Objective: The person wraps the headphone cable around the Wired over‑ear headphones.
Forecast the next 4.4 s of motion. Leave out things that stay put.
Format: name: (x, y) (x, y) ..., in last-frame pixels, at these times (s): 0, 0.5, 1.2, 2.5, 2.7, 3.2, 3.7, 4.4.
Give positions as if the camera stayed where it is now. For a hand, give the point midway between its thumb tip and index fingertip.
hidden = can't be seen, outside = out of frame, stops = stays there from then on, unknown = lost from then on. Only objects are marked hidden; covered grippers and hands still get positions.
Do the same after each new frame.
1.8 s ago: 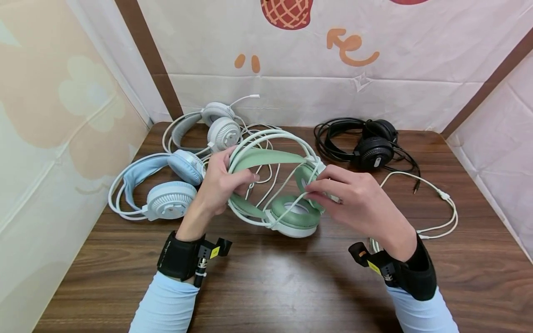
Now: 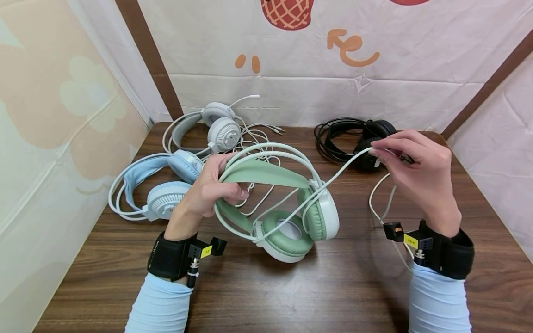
green and white headphones: (280, 203) (280, 205) (283, 204) (259, 137) (258, 138) (259, 136) (260, 144) (275, 170)
left hand: (238, 183) (238, 184) (225, 180) (182, 164) (185, 163) (188, 161) (200, 161) (221, 172)
right hand: (363, 149) (384, 139) (383, 140) (309, 173) (295, 187) (276, 207) (274, 214) (283, 210)

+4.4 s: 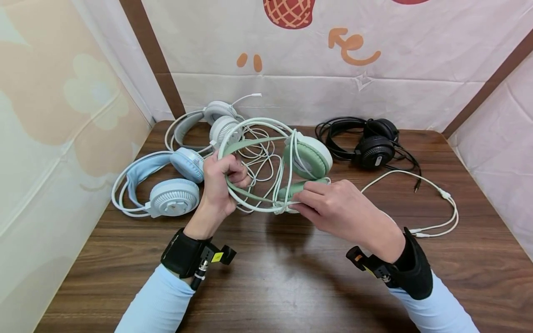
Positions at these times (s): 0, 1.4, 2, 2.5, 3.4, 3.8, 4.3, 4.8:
green and white headphones: (277, 166) (283, 212) (281, 221) (279, 223) (282, 224) (282, 199) (266, 166) (262, 160)
left hand: (223, 168) (235, 196) (228, 205) (224, 208) (220, 208) (202, 197) (188, 183) (184, 181)
right hand: (284, 206) (302, 192) (316, 170) (336, 156) (352, 143) (333, 157) (312, 192) (295, 215)

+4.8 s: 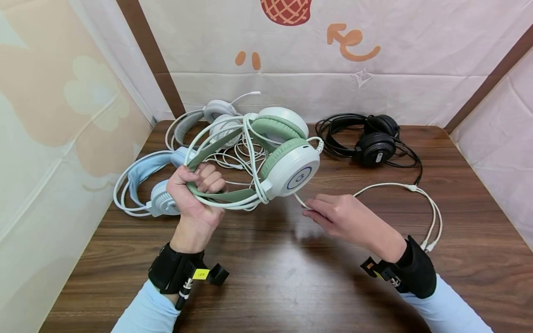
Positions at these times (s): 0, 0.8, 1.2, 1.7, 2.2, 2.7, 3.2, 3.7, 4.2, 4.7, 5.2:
green and white headphones: (260, 158) (251, 162) (255, 167) (270, 179) (279, 199) (279, 215) (280, 218) (282, 219) (283, 222) (283, 222) (278, 197)
left hand: (183, 180) (188, 179) (200, 181) (227, 184) (236, 195) (236, 203) (234, 204) (234, 204) (232, 208) (218, 210) (191, 200)
right hand: (294, 213) (279, 230) (274, 230) (271, 227) (281, 222) (294, 205) (312, 186) (328, 163) (353, 146) (362, 141) (358, 148)

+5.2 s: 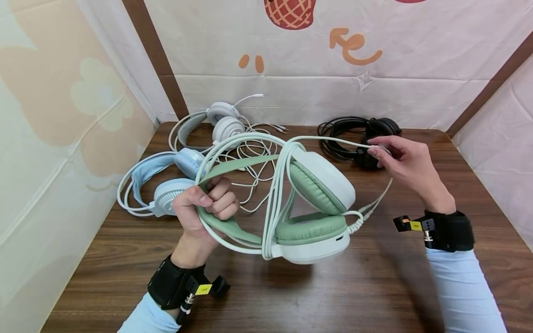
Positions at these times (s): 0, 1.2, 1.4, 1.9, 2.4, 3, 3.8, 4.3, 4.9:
green and white headphones: (281, 198) (264, 167) (263, 170) (255, 173) (254, 179) (271, 198) (329, 204) (327, 180) (320, 170)
left hand: (196, 199) (186, 184) (188, 184) (190, 185) (204, 187) (213, 198) (254, 196) (232, 217) (234, 223)
right hand: (360, 150) (299, 230) (292, 237) (282, 242) (284, 234) (284, 222) (334, 232) (309, 197) (346, 152)

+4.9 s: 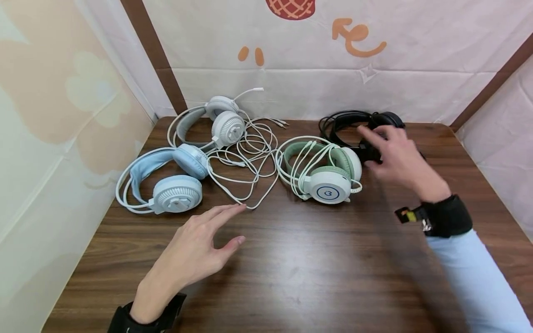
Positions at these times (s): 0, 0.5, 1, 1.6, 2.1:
black headphones: (363, 132) (371, 135) (442, 124) (423, 121) (329, 154)
left hand: (234, 222) (234, 224) (245, 216) (310, 146) (256, 146)
right hand: (348, 149) (374, 151) (419, 162) (393, 169) (349, 191)

